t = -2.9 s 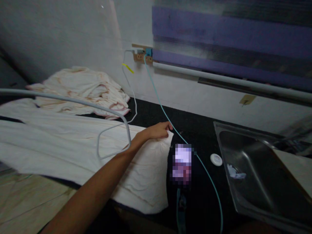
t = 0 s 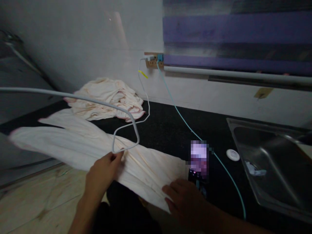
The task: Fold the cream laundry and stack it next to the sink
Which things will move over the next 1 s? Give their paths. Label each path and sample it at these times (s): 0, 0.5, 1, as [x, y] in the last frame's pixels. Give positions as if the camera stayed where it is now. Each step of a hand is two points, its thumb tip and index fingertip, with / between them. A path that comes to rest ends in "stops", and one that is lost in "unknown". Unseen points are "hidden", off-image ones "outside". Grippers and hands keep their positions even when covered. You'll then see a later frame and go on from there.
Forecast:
cream pants: [105, 153] [107, 145] [106, 148]
right hand: [168, 201]/[164, 197] [173, 194]/[167, 195] [164, 210]/[167, 212]

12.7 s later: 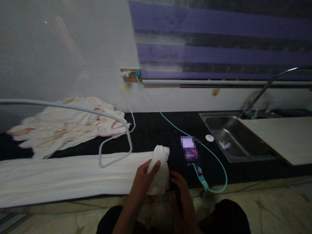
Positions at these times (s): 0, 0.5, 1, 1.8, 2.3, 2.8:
cream pants: [80, 177] [61, 181] [60, 181] [68, 177] [92, 173] [98, 170]
left hand: [162, 161]/[159, 166] [121, 171]/[122, 169] [102, 171]/[98, 168] [125, 171]/[125, 157] [153, 163]/[151, 152] [169, 180]/[171, 162]
right hand: [172, 197]/[172, 180] [170, 207]/[168, 192] [148, 206]/[144, 192] [121, 174]/[127, 159] [157, 164]/[155, 156] [172, 166]/[167, 158]

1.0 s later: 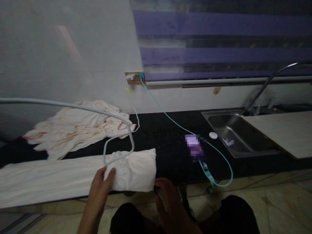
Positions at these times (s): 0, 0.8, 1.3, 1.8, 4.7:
cream pants: [78, 177] [85, 175] [106, 171] [112, 167] [111, 173]
left hand: [115, 168]/[110, 166] [134, 168]/[134, 156] [161, 160]/[158, 150] [176, 176]/[178, 158] unknown
right hand: [159, 199]/[155, 186] [132, 171]/[136, 157] [165, 161]/[162, 154] [179, 162]/[173, 155] [145, 172]/[147, 158]

